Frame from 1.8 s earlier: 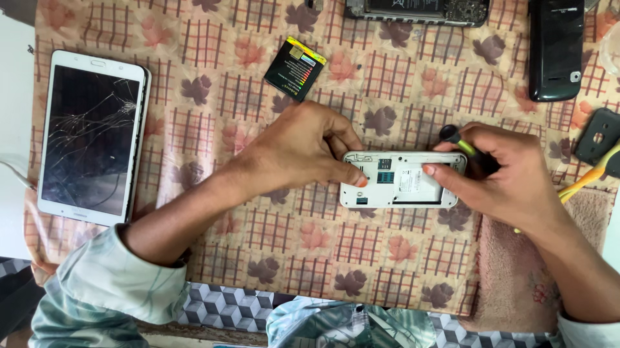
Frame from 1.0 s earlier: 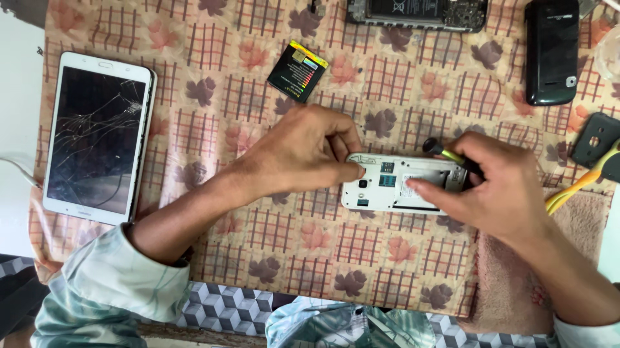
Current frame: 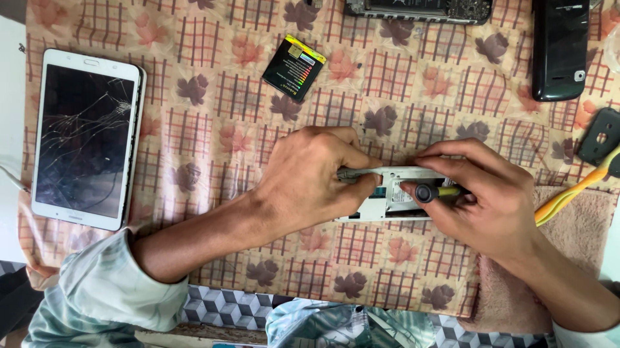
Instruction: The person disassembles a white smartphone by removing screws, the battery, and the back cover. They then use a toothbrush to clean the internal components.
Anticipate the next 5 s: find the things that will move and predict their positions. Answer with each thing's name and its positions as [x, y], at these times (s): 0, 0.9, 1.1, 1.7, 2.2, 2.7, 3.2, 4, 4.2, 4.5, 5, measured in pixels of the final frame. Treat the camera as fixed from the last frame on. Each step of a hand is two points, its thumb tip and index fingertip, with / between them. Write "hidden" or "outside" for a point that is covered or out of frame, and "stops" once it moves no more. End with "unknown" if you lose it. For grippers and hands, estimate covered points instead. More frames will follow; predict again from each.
white phone midframe: [399, 184] [413, 68] [408, 262] [403, 259] stops
opened smartphone body: [397, 200] [404, 181] [404, 181] [404, 181] [401, 179] [398, 177] [399, 177] [395, 176] [398, 179] [403, 186] [398, 182]
black and green screwdriver: [449, 192] [507, 146] [500, 125] [519, 119] [543, 140] [536, 128] [502, 194] [457, 228] [480, 211] [499, 179] [489, 194]
teal main circuit board: hidden [370, 182] [370, 181] [370, 179] [370, 177] [370, 175] [372, 177] [368, 174] [374, 172] [389, 158] [385, 155]
L-shaped teal circuit strip: hidden [443, 161] [443, 161] [443, 161] [447, 165] [445, 161] [447, 160] [446, 160] [449, 164] [428, 162] [443, 158]
perforated metal shield: hidden [376, 199] [375, 197] [373, 193] [373, 190] [374, 189] [374, 189] [374, 186] [379, 180] [394, 164] [387, 160]
left hand: [359, 177]/[371, 168] [338, 140]/[357, 64] [369, 272]/[408, 209] [396, 257]/[404, 172] [365, 208]/[374, 145] [369, 205]/[372, 145] [371, 211]/[370, 144] [366, 204]/[372, 148] [371, 197]/[371, 154] [382, 182]/[377, 152] [364, 156]/[372, 150]
right hand: [413, 186]/[421, 161] [467, 147]/[456, 128] [473, 132]/[459, 124] [508, 130]/[497, 122] [518, 138]/[539, 127] [548, 114]/[534, 126] [460, 178]/[472, 179] [425, 222]/[422, 206] [438, 210]/[436, 190] [470, 182]/[480, 166] [463, 195]/[512, 180]

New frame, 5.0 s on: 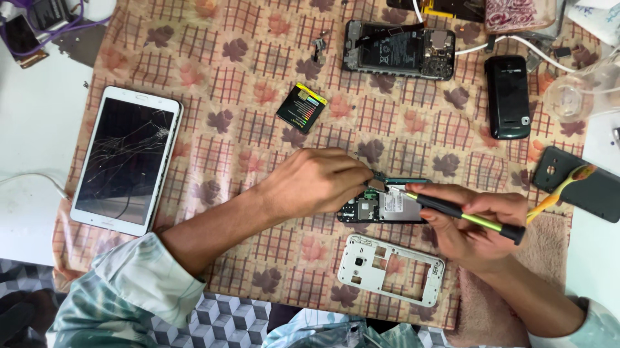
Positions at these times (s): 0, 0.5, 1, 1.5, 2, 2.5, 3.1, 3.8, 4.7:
opened smartphone body: [386, 202] [386, 203] [388, 203] [387, 206] [398, 224] stops
black and green screwdriver: [457, 213] [453, 214] [456, 219] [438, 242] [475, 200] [471, 194] [470, 208] [477, 196] [451, 219]
teal main circuit board: [376, 182] [375, 180] [379, 182] [376, 188] [370, 168] [373, 172] [377, 176] [362, 192] [378, 220]
L-shaped teal circuit strip: [418, 181] [420, 183] [423, 184] [425, 189] [427, 195] [427, 195] [427, 195] [427, 195] [418, 192]
metal shield with cutout: hidden hidden hidden hidden hidden hidden hidden [368, 184] [381, 221]
left hand: [359, 182]/[365, 177] [361, 184]/[365, 174] [362, 185]/[366, 175] [350, 184]/[362, 187] [369, 181]/[363, 178] [367, 180]/[375, 170] [359, 183]/[366, 179] [350, 174]/[350, 189] [377, 244]/[367, 189]
right hand: [438, 213]/[473, 201] [431, 216]/[455, 200] [431, 220]/[455, 204] [408, 230]/[414, 225] [450, 197]/[461, 185] [443, 190]/[458, 182] [437, 203]/[450, 189] [438, 192]/[471, 176] [421, 228]/[428, 216]

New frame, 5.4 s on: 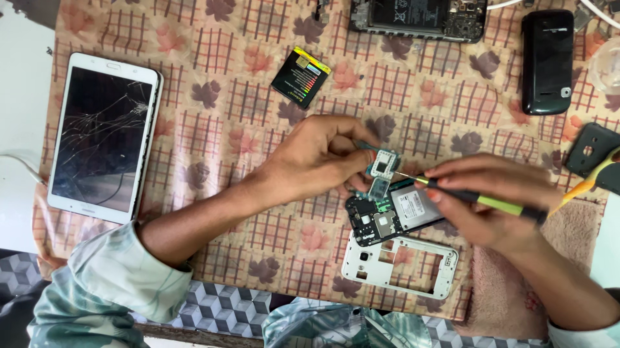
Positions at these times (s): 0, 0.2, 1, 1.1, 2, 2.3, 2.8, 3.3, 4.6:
black and green screwdriver: [472, 197] [438, 234] [439, 227] [439, 226] [433, 231] [475, 213] [467, 176] [489, 166] [453, 200]
teal main circuit board: [380, 173] [378, 176] [380, 173] [380, 172] [385, 175] [385, 172] [400, 155] [440, 144] [408, 173]
metal shield with cutout: [384, 163] [377, 167] [383, 163] [383, 163] [332, 126] [357, 114] [357, 114] [355, 122] [346, 91]
left hand: [366, 160]/[371, 150] [366, 157]/[374, 149] [362, 156]/[374, 146] [363, 156]/[374, 147] [366, 158]/[380, 147] [363, 160]/[381, 147] [361, 153]/[393, 125] [353, 130]/[358, 83] [384, 192]/[399, 134]
right hand: [437, 188]/[442, 180] [411, 220]/[419, 208] [404, 213]/[417, 196] [405, 213]/[417, 196] [414, 225]/[418, 213] [441, 188]/[450, 182] [433, 173]/[451, 144] [459, 157]/[472, 145] [422, 198]/[429, 191]

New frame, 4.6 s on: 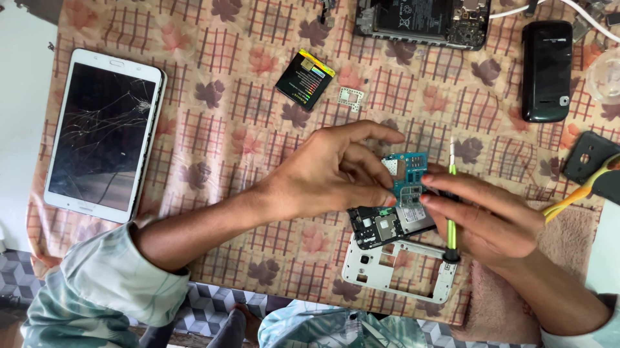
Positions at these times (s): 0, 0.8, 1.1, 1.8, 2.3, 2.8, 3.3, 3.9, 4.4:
opened smartphone body: [399, 215] [399, 215] [399, 215] [406, 198] [407, 204] [411, 183] stops
black and green screwdriver: [452, 205] [537, 146] [497, 123] [465, 146] stops
teal main circuit board: [409, 178] [399, 172] [374, 135] [368, 180] [368, 170] [394, 174] [387, 174] [376, 141] [379, 146]
L-shaped teal circuit strip: [432, 179] [432, 179] [432, 179] [432, 179] [432, 179] [432, 179] [429, 166] [524, 100] [500, 143]
left hand: [385, 197]/[400, 140] [374, 187]/[389, 169] [344, 154]/[363, 133] [337, 192]/[356, 177] [347, 190]/[372, 152] [371, 190]/[401, 144] [366, 179]/[396, 134] [349, 149]/[380, 109] [348, 153]/[371, 123]
right hand: [422, 203]/[429, 196] [484, 148]/[500, 114] [487, 130]/[519, 105] [415, 206]/[413, 172] [405, 228]/[410, 173] [480, 161]/[497, 129] [432, 182]/[439, 170] [523, 104]/[527, 91] [517, 136]/[514, 138]

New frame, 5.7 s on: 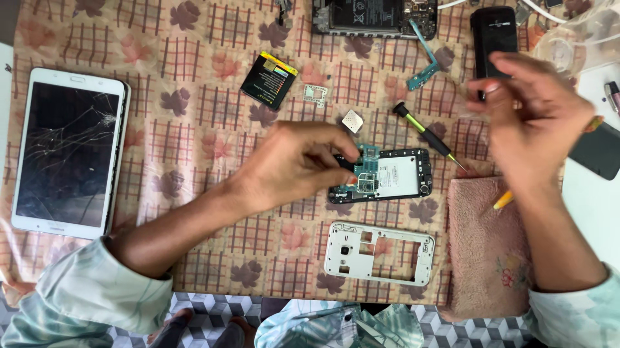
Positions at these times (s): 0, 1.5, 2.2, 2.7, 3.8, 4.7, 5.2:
teal main circuit board: [363, 170] [369, 181] [326, 128] outside [302, 97] [307, 101] [309, 110]
yellow-orange toothbrush: [545, 162] [512, 233] [575, 258] hidden [356, 148] [358, 138] [362, 138]
left hand: [343, 167]/[350, 159] [354, 198]/[376, 146] [334, 154]/[349, 134] outside [251, 58]/[328, 108] [260, 77]/[334, 114] [263, 75]/[341, 122]
right hand: [496, 77]/[496, 56] [532, 262]/[522, 218] [530, 244]/[550, 233] [528, 211]/[515, 194] [372, 136]/[367, 135] [372, 138]/[371, 127] [380, 137]/[375, 122]

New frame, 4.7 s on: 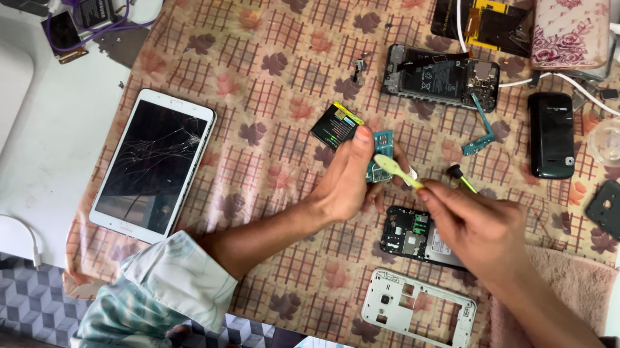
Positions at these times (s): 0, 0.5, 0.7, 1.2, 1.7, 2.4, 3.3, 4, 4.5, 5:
teal main circuit board: [381, 157] [381, 164] [386, 163] [380, 161] [373, 152] [374, 149] [375, 152] [375, 156] [377, 150] [364, 148]
yellow-orange toothbrush: [428, 194] [431, 196] [427, 197] [438, 193] [419, 200] [420, 199] [420, 198] [413, 201] [416, 195] [418, 184]
left hand: [354, 133]/[397, 170] [357, 132]/[402, 179] [360, 134]/[406, 180] [355, 131]/[401, 175] [345, 124]/[389, 157] [344, 134]/[389, 154] [346, 138]/[389, 161] [345, 137]/[389, 161] [353, 122]/[391, 150] [334, 122]/[377, 141]
right hand: [426, 197]/[427, 187] [433, 198]/[431, 183] [431, 200]/[432, 186] [433, 197]/[435, 183] [420, 202]/[420, 191] [416, 198]/[417, 186] [417, 201]/[419, 188] [415, 208]/[416, 194] [418, 207]/[407, 189] [422, 199]/[412, 178]

